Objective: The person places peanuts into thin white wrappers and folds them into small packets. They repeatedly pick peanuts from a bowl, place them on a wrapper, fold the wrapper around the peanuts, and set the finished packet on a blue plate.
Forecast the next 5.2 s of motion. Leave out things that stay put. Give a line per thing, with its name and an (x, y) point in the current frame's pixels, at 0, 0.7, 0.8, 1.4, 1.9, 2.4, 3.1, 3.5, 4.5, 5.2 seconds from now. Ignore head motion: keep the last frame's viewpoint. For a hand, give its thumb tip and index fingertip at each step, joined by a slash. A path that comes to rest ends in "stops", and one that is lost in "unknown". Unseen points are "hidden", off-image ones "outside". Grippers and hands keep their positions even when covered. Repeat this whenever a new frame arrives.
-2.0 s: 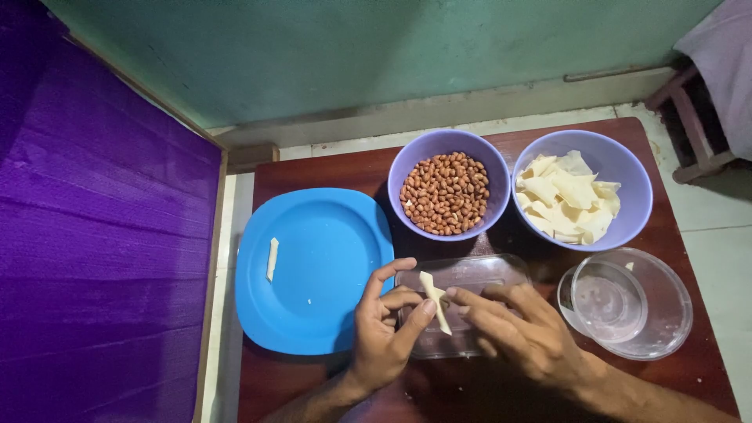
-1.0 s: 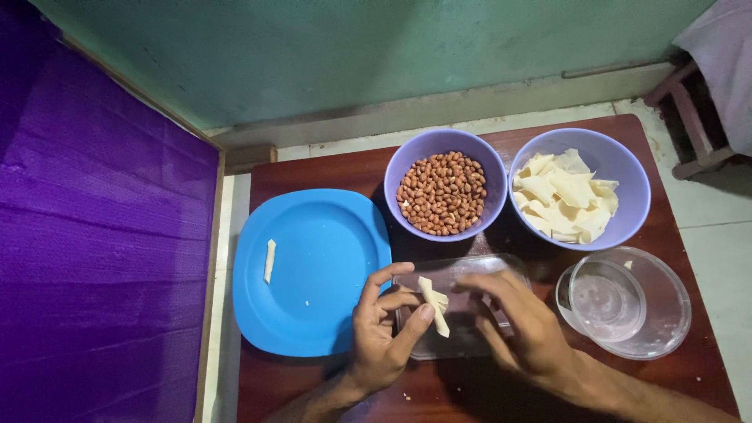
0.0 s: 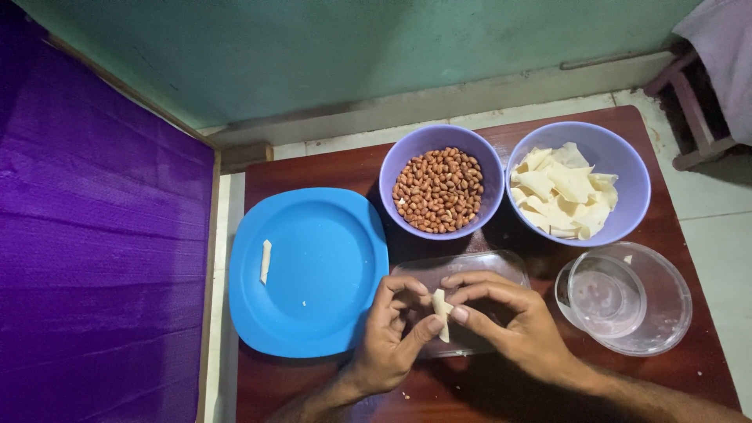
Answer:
rolled white wrapper packet: (442, 313) (444, 312) (443, 312) (435, 303) (428, 304) (430, 307) (424, 304) (426, 310) (426, 315) (433, 324)
left hand: (439, 321)/(423, 295) (441, 318)/(426, 290) (441, 318)/(426, 290) (435, 309)/(436, 288) (435, 315)/(430, 299) (434, 315)/(431, 299) (435, 317)/(431, 299) (437, 322)/(432, 304) (441, 330)/(429, 308) (446, 334)/(437, 318)
right hand: (456, 313)/(447, 307) (455, 316)/(452, 313) (456, 316)/(450, 314) (459, 326)/(442, 304) (450, 343)/(443, 310) (461, 333)/(455, 297) (451, 351)/(458, 316) (459, 344)/(464, 310) (451, 351)/(453, 323) (456, 341)/(470, 309)

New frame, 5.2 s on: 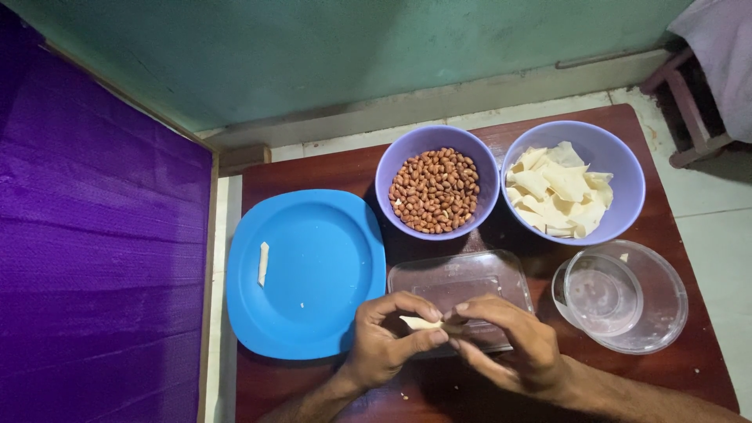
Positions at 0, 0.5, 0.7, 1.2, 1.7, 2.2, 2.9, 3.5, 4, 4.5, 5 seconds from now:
rolled white wrapper packet: (430, 324) (431, 325) (429, 325) (437, 321) (444, 318) (447, 326) (390, 346) (242, 296) (243, 283) stops
left hand: (443, 335)/(434, 319) (445, 333)/(434, 319) (444, 331)/(433, 320) (444, 327)/(434, 314) (448, 329)/(435, 303) (445, 324)/(430, 310) (393, 356)/(376, 326) (258, 307)/(241, 308) (262, 296)/(250, 301) stops
right hand: (453, 341)/(466, 309) (455, 342)/(464, 305) (456, 342)/(464, 308) (458, 330)/(464, 295) (461, 319)/(464, 285) (461, 317)/(461, 281) (417, 316)/(406, 285) (272, 271)/(267, 270) (265, 258)/(261, 255) stops

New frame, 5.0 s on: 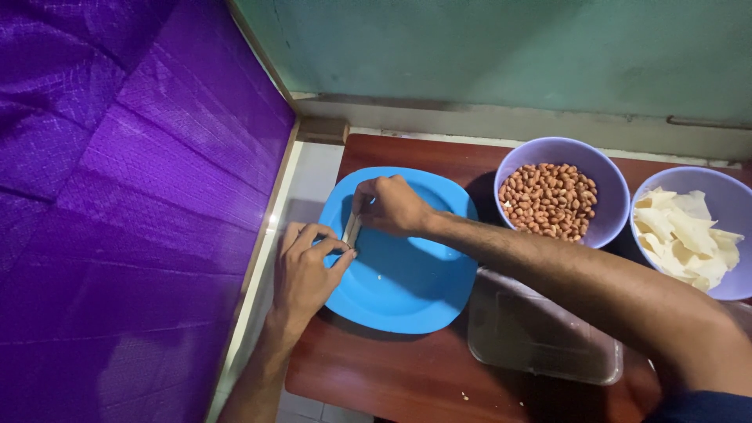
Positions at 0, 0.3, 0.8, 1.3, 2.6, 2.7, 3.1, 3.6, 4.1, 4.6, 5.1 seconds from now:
rolled white wrapper packet: (354, 230) (353, 232) (353, 232) (354, 228) (431, 233) stops
thin white wrapper sheet: hidden hidden hidden hidden (723, 244) (716, 243) (749, 224) (748, 215) outside (745, 214) outside
left hand: (350, 252)/(341, 253) (352, 251)/(341, 250) (349, 252)/(342, 250) (357, 246)/(348, 242) (582, 239)/(615, 189) (575, 231)/(601, 190) (606, 214)/(606, 196) (733, 224)/(744, 194) (741, 200)/(727, 198) (715, 220)/(733, 192) outside
right hand: (360, 216)/(357, 212) (359, 216)/(357, 209) (362, 218)/(357, 211) (367, 213)/(363, 207) (701, 281)/(703, 246) (700, 266)/(697, 233) (725, 238)/(727, 217) outside/(744, 201) outside outside outside

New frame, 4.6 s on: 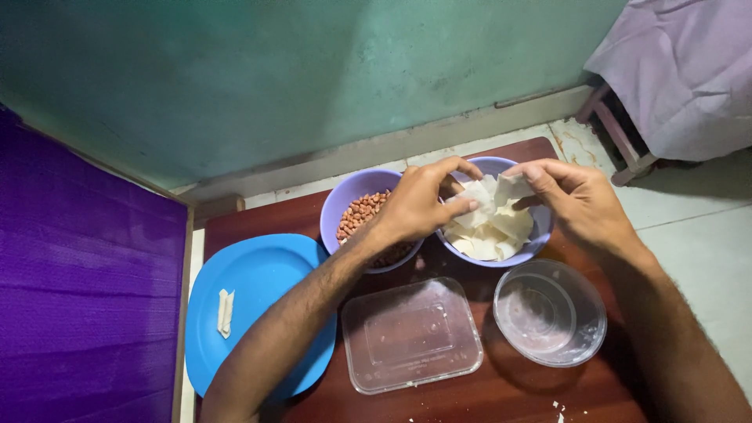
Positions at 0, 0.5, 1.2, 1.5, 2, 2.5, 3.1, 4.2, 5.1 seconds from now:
thin white wrapper sheet: (491, 196) (500, 190) (493, 192) (489, 188) (482, 189) (483, 195) (486, 194) (475, 198) (472, 210)
left hand: (477, 207)/(478, 181) (506, 212)/(496, 201) (483, 205)/(482, 198) (479, 192)/(490, 187) (475, 201)/(481, 160) (476, 202)/(475, 159) (477, 198)/(478, 183) (466, 218)/(467, 196) (453, 209)/(453, 225)
right hand: (526, 171)/(504, 178) (507, 196)/(501, 173) (511, 187)/(505, 196) (509, 192)/(500, 192) (498, 203)/(496, 161) (496, 205)/(500, 195) (491, 210)/(498, 203) (492, 212)/(498, 205) (494, 220)/(498, 218)

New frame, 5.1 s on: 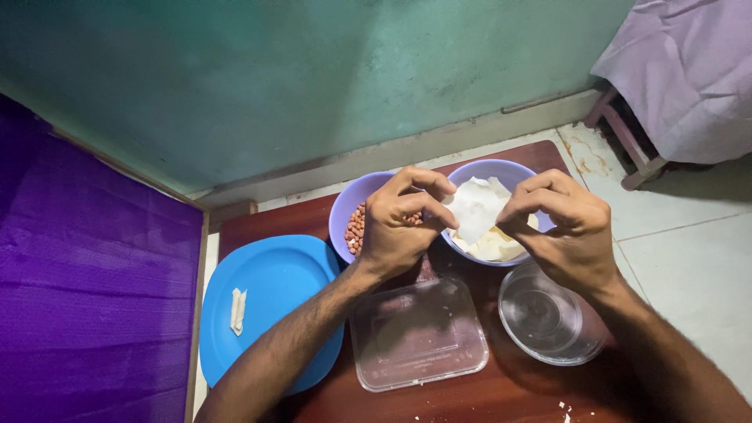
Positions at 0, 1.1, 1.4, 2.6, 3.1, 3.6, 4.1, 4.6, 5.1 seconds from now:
thin white wrapper sheet: (475, 209) (467, 222) (463, 232) (404, 363) (397, 341) (380, 340) (395, 326) (402, 340) (407, 339)
left hand: (456, 208)/(456, 224) (451, 221)/(448, 217) (452, 229)/(447, 196) (401, 370)/(402, 346) (385, 336)/(382, 335) (369, 340)/(360, 341) (388, 341)/(373, 316) (396, 342)/(384, 306) (392, 343)/(396, 322)
right hand: (496, 219)/(500, 217) (486, 236)/(487, 233) (482, 236)/(484, 214) (421, 366)/(406, 364) (408, 361)/(396, 332) (399, 365)/(382, 350) (408, 350)/(394, 324) (420, 349)/(398, 328) (433, 354)/(403, 318)

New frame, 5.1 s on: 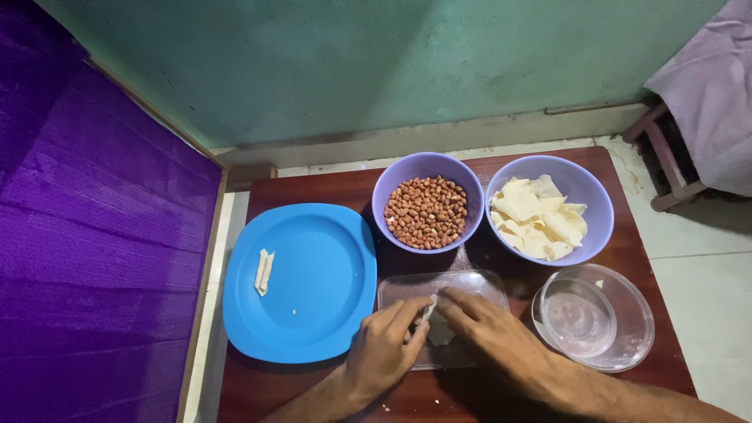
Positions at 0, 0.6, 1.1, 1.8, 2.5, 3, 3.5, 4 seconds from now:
left hand: (423, 324)/(432, 303) (418, 324)/(421, 322) (418, 332)/(422, 323) (415, 335)/(425, 331) (422, 327)/(433, 317) (426, 329)/(432, 321) (425, 336)/(422, 337) (428, 342)/(429, 336)
right hand: (459, 340)/(432, 301) (470, 334)/(449, 314) (463, 336)/(452, 322) (461, 337)/(451, 322) (465, 346)/(454, 328) (472, 352)/(454, 331) (471, 355)/(453, 335) (479, 357)/(447, 333)

